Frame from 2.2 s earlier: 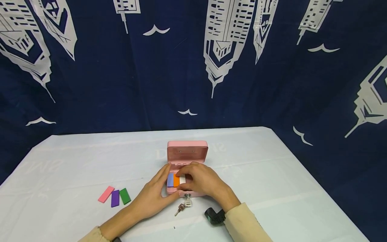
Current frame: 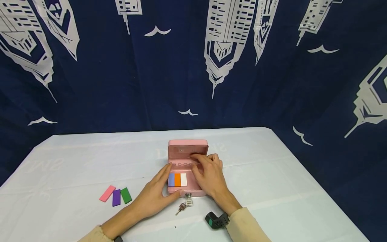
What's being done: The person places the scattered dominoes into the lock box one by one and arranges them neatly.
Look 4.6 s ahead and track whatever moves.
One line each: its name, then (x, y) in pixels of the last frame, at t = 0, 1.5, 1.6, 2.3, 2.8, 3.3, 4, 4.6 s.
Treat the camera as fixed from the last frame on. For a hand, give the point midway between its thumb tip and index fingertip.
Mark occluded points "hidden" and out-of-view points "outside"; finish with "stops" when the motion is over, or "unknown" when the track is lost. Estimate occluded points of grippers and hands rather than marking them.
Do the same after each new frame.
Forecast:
right hand: (196, 160) (196, 167) (199, 167) (207, 168) stops

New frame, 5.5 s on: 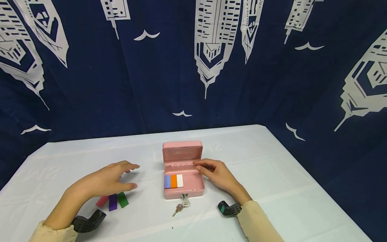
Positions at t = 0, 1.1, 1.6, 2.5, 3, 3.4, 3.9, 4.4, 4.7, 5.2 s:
green domino: (123, 200) (126, 194) (129, 193) (140, 182) (144, 182) (144, 182) (144, 182) (145, 181) (148, 180) (152, 179)
left hand: (142, 179) (133, 199) (136, 197) (148, 187) (151, 186) (151, 186) (152, 187) (153, 185) (154, 184) (158, 183)

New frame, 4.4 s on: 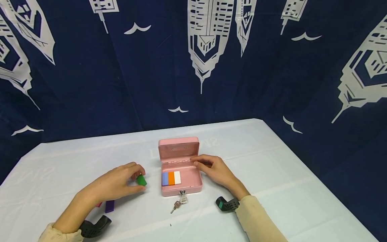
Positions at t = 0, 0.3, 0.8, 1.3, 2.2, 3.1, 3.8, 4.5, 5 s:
green domino: (141, 180) (143, 178) (148, 177) (150, 179) (153, 182) (155, 186) (153, 186) (155, 185) (165, 181)
left hand: (149, 184) (150, 182) (155, 182) (157, 183) (160, 186) (162, 190) (161, 189) (162, 188) (172, 185)

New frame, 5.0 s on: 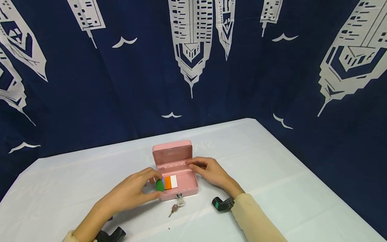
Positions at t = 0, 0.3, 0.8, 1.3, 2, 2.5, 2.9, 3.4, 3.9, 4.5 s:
green domino: (160, 186) (169, 180) (185, 179) (192, 179) stops
purple domino: (107, 214) (107, 214) (107, 214) (107, 214) (107, 214) (107, 214) (107, 214) (116, 206) (125, 200) (140, 189)
left hand: (166, 188) (175, 182) (191, 182) (198, 181) (194, 179) (152, 194) (133, 207) (125, 208) (134, 205) (148, 194)

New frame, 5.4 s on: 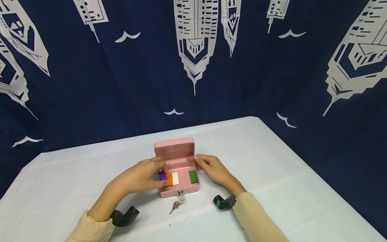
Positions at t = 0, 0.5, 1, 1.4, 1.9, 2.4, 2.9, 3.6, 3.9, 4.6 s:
purple domino: (163, 177) (179, 173) (183, 177) (186, 175) stops
left hand: (171, 181) (186, 176) (191, 180) (194, 177) (195, 180) (195, 176) (193, 178) (196, 177) (196, 177) (168, 177)

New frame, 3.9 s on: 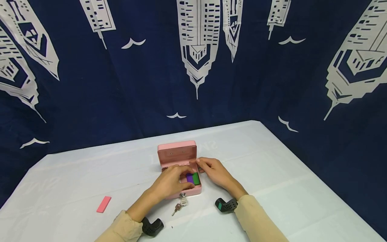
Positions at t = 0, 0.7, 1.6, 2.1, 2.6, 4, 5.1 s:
left hand: (198, 179) (171, 179) (140, 177) (133, 187) (134, 191) (148, 184) (160, 168)

